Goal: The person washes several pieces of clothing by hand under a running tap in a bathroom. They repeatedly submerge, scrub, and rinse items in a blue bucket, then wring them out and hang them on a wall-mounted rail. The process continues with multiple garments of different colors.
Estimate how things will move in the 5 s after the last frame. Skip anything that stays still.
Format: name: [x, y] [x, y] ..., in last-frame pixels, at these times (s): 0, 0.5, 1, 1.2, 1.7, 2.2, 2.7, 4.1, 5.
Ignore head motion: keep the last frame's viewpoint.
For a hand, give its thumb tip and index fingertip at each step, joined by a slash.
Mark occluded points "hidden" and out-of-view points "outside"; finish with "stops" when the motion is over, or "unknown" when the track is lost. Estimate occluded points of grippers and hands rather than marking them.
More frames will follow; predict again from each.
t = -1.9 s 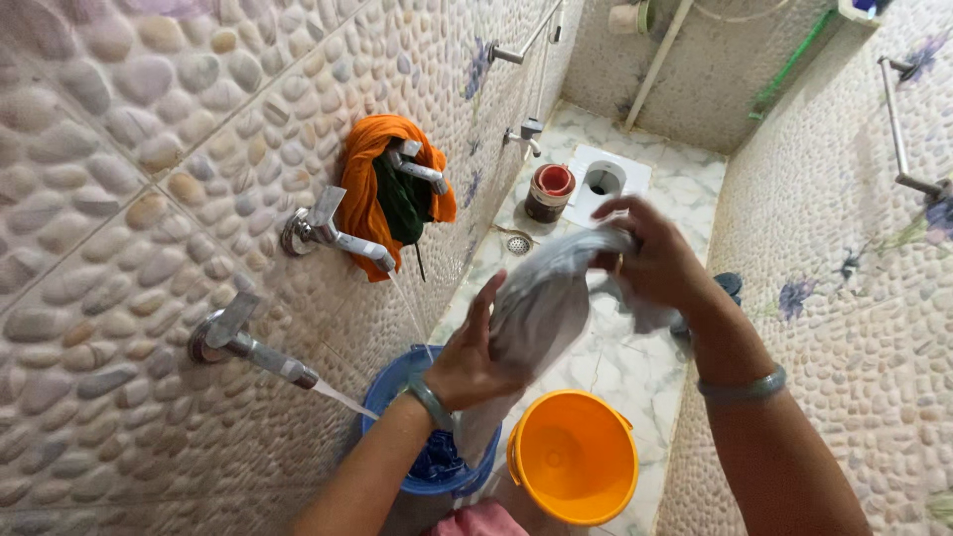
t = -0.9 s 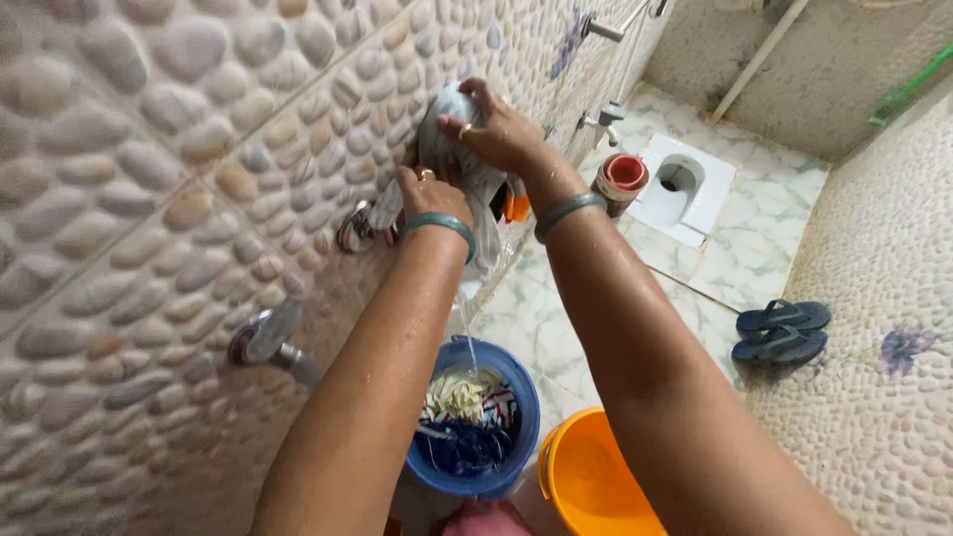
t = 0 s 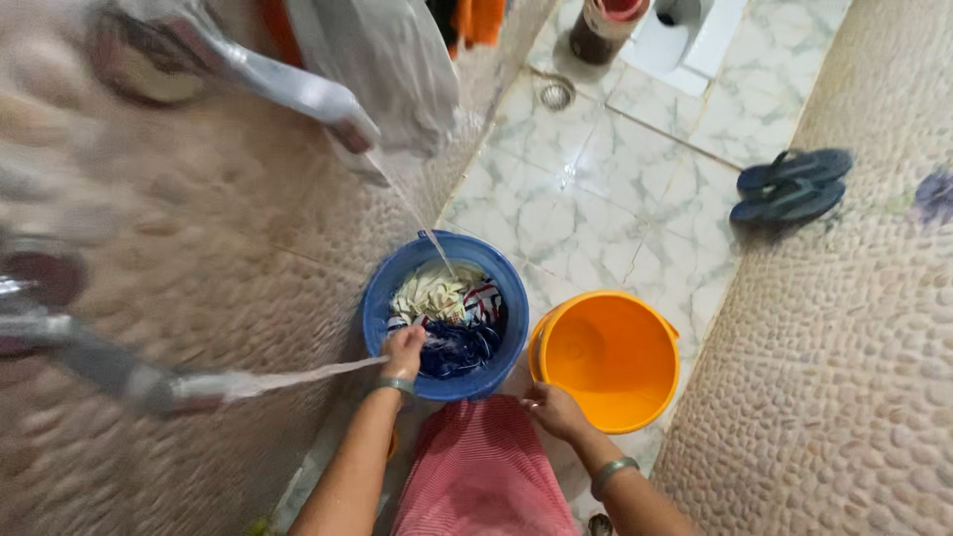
cream and yellow printed garment: [430, 298] [430, 298] [434, 277] [440, 275] [445, 335] [453, 317] [425, 303] [320, 395] [351, 378]
left hand: [425, 331]/[423, 329] [429, 306]/[429, 309] [451, 305]/[440, 296] [446, 289]/[437, 281] [424, 300]/[434, 295] [438, 329]/[421, 311] [444, 330]/[434, 327] [248, 338]/[259, 342] [330, 339]/[306, 293]
right hand: [524, 403]/[528, 401] [461, 308]/[471, 287] [444, 307]/[444, 292] [451, 301]/[450, 292] [454, 378]/[443, 367] [472, 331]/[477, 295] [458, 338]/[462, 321] [308, 331]/[306, 318] [346, 335]/[338, 301]

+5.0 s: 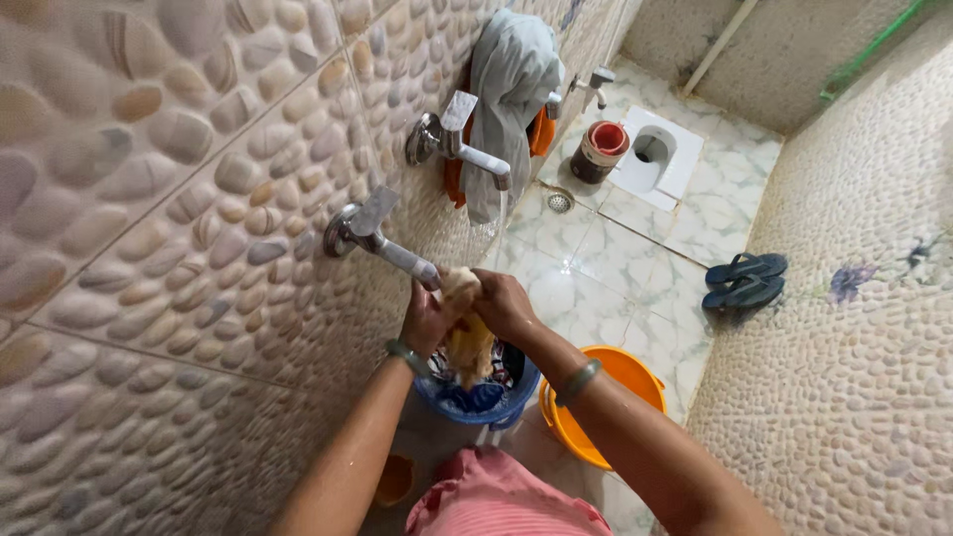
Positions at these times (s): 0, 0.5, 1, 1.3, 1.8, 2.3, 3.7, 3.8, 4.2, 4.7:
cream and yellow printed garment: [466, 331] [487, 302] [500, 298] [465, 319] [515, 304] [533, 326] [445, 317] [446, 312] [483, 318] [490, 329]
left hand: [465, 298]/[447, 273] [457, 314]/[458, 305] [498, 295]/[492, 282] [459, 295]/[438, 263] [461, 306]/[466, 305] [456, 272]/[456, 268] [462, 358]/[428, 317] [460, 343]/[439, 324] [413, 309]/[411, 295] [456, 296]/[447, 285]
right hand: [470, 300]/[465, 281] [539, 269]/[538, 224] [492, 323]/[521, 264] [467, 285]/[461, 279] [550, 247]/[548, 235] [617, 310]/[642, 303] [460, 253]/[449, 254] [462, 244]/[452, 250] [592, 266]/[574, 257] [570, 286]/[555, 272]

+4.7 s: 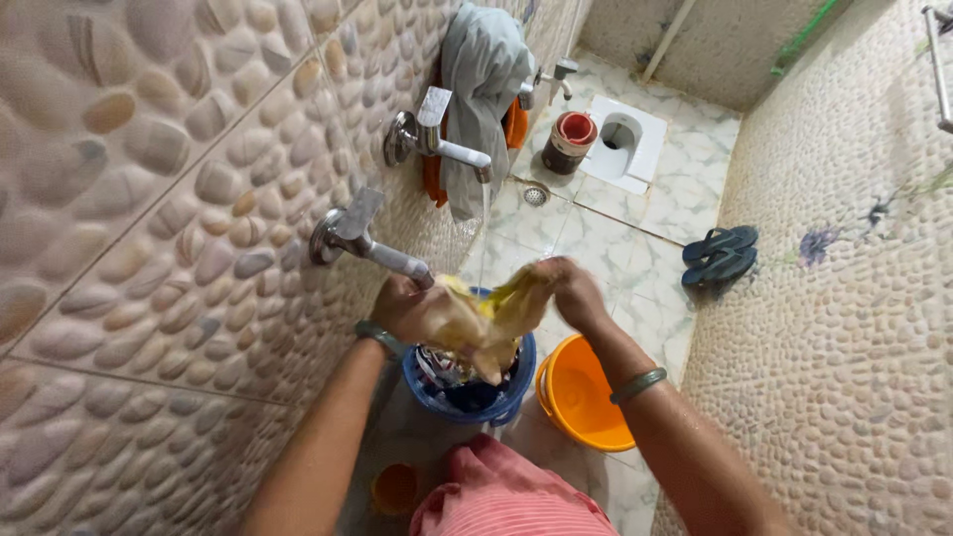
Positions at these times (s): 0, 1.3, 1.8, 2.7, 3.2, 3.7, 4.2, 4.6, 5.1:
cream and yellow printed garment: [484, 320] [489, 265] [473, 299] [476, 394] [473, 312] [473, 298] [484, 291] [475, 329] [471, 318]
left hand: [447, 291]/[438, 280] [491, 326]/[466, 277] [463, 303]/[461, 275] [452, 301]/[479, 290] [453, 328]/[448, 329] [482, 312]/[447, 285] [487, 337]/[475, 307] [452, 305]/[458, 297] [477, 304]/[463, 280]
right hand: [559, 270]/[543, 258] [526, 248]/[502, 208] [590, 302]/[598, 278] [446, 349]/[432, 349] [446, 312]/[449, 292] [457, 302]/[451, 289] [466, 282]/[475, 262] [511, 272]/[498, 283] [460, 311]/[448, 304]

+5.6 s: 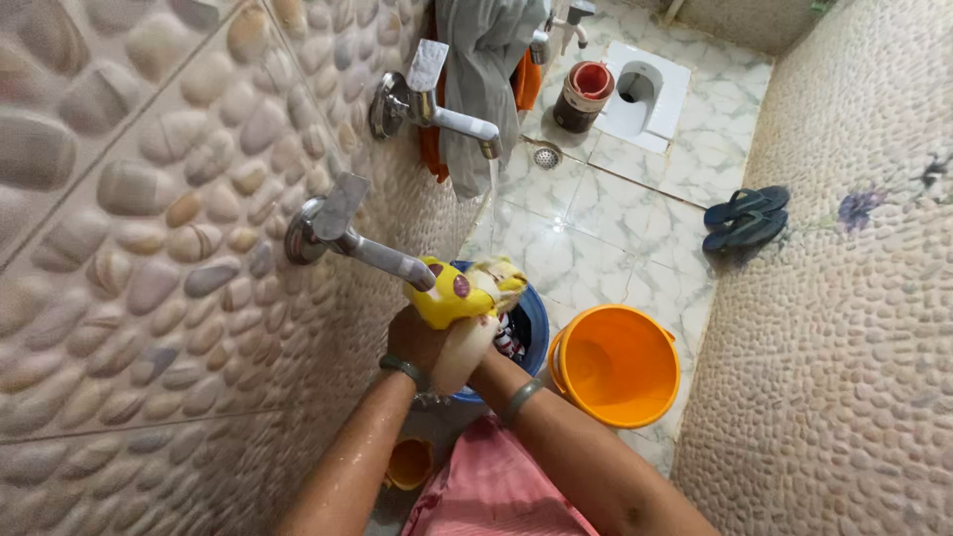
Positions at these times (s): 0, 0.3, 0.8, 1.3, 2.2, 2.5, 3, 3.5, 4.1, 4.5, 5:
cream and yellow printed garment: [463, 302] [480, 297] [497, 301] [467, 297] [458, 304] [462, 310] [478, 321] [490, 324] [461, 327] [423, 333] [435, 327]
left hand: [458, 317]/[444, 301] [426, 291]/[429, 310] [475, 310]/[465, 302] [439, 312]/[433, 315] [434, 297]/[409, 277] [442, 333]/[405, 295] [432, 294]/[409, 260] [419, 279]/[422, 274] [408, 275]/[404, 252] [392, 265]/[382, 289] [385, 260]/[366, 289]
right hand: [428, 324]/[425, 301] [475, 307]/[482, 284] [470, 300]/[465, 293] [460, 326]/[471, 303] [486, 326]/[502, 264] [546, 247]/[548, 243] [555, 258]/[548, 247] [569, 265]/[592, 267] [479, 293]/[494, 279] [432, 343]/[428, 310] [457, 333]/[462, 304]

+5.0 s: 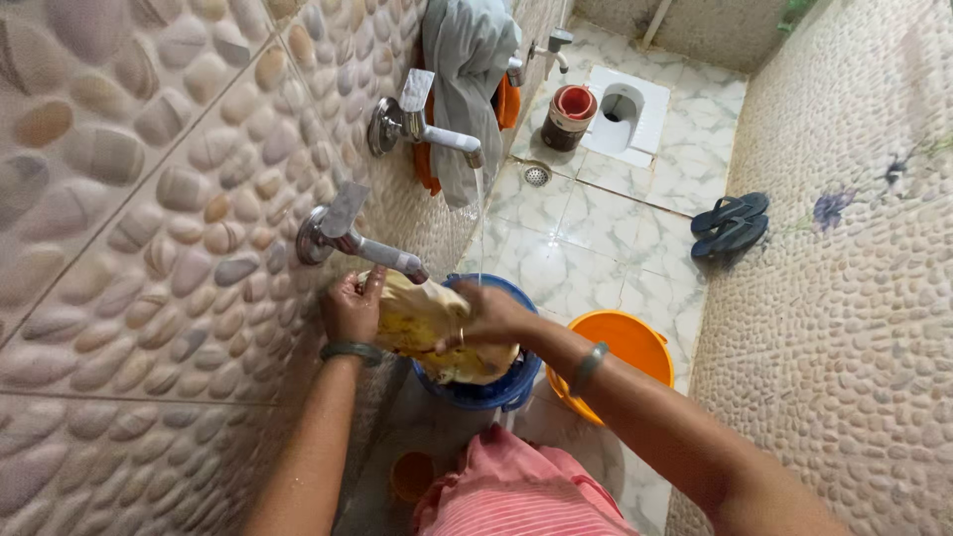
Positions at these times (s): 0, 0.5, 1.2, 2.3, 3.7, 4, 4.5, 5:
cream and yellow printed garment: [432, 325] [468, 324] [451, 321] [454, 336] [526, 285] [509, 302] [563, 323] [579, 310]
left hand: [384, 265]/[368, 293] [426, 299]/[430, 297] [423, 303]/[417, 293] [424, 281]/[424, 276] [471, 298]/[461, 256] [525, 283]/[507, 239] [548, 281]/[568, 233] [500, 319]/[496, 307]
right hand: [453, 328]/[456, 302] [486, 255]/[481, 272] [498, 248]/[500, 251] [447, 302]/[444, 287] [625, 302]/[630, 264] [534, 331]/[509, 281] [554, 311]/[537, 299] [519, 319]/[526, 289]

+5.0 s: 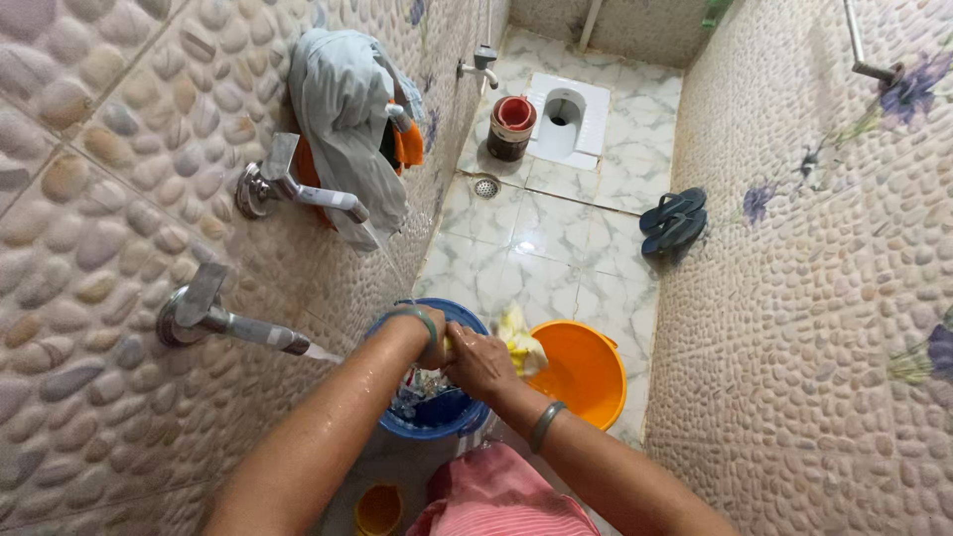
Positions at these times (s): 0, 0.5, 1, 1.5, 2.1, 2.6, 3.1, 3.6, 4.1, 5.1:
cream and yellow printed garment: [506, 342] [479, 394] [495, 332] [464, 307] [479, 291] [521, 279] [499, 288] [478, 295] [511, 256] [497, 285]
left hand: [428, 362]/[425, 349] [432, 307]/[478, 304] [437, 360]/[433, 352] [490, 359]/[482, 346] [491, 305]/[473, 292] [494, 300]/[487, 277] [444, 287]/[425, 249] [467, 316]/[468, 289] [465, 281]/[486, 265] [533, 379]/[520, 378]
right hand: [444, 362]/[449, 329] [458, 319]/[457, 329] [443, 347]/[445, 337] [445, 274]/[461, 275] [426, 318]/[430, 306] [500, 257]/[474, 237] [475, 267]/[483, 259] [437, 332]/[437, 309] [444, 282]/[447, 270] [493, 344]/[464, 328]

